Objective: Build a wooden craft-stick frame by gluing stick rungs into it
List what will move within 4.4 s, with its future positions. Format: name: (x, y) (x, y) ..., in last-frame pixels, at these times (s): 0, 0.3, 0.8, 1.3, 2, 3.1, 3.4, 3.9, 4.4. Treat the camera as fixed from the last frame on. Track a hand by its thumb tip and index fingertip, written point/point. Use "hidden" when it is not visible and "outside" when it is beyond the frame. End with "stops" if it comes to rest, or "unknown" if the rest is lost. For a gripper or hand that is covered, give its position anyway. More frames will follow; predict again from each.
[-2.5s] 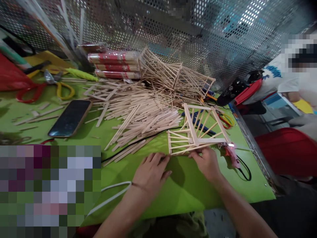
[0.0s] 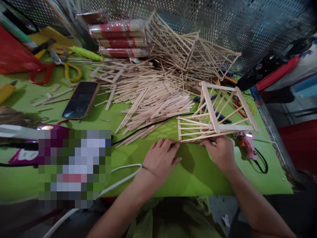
pink hot glue gun: (249, 142) (249, 142) (249, 142) (249, 142) (249, 142) (249, 142) (249, 142) (247, 141) (271, 162)
left hand: (177, 156)/(179, 144) (177, 156)/(179, 144) (177, 157)/(179, 144) (177, 157)/(179, 144) (177, 157)/(179, 144) (174, 154)/(179, 143) (172, 154)/(178, 142) (172, 152)/(178, 142) (175, 152)/(179, 143)
right hand: (202, 137)/(200, 141) (202, 137)/(200, 140) (202, 137)/(200, 140) (202, 137)/(200, 141) (202, 137)/(200, 141) (203, 137)/(204, 140) (222, 138)/(225, 134) (244, 149)/(247, 145) (270, 163)/(264, 157)

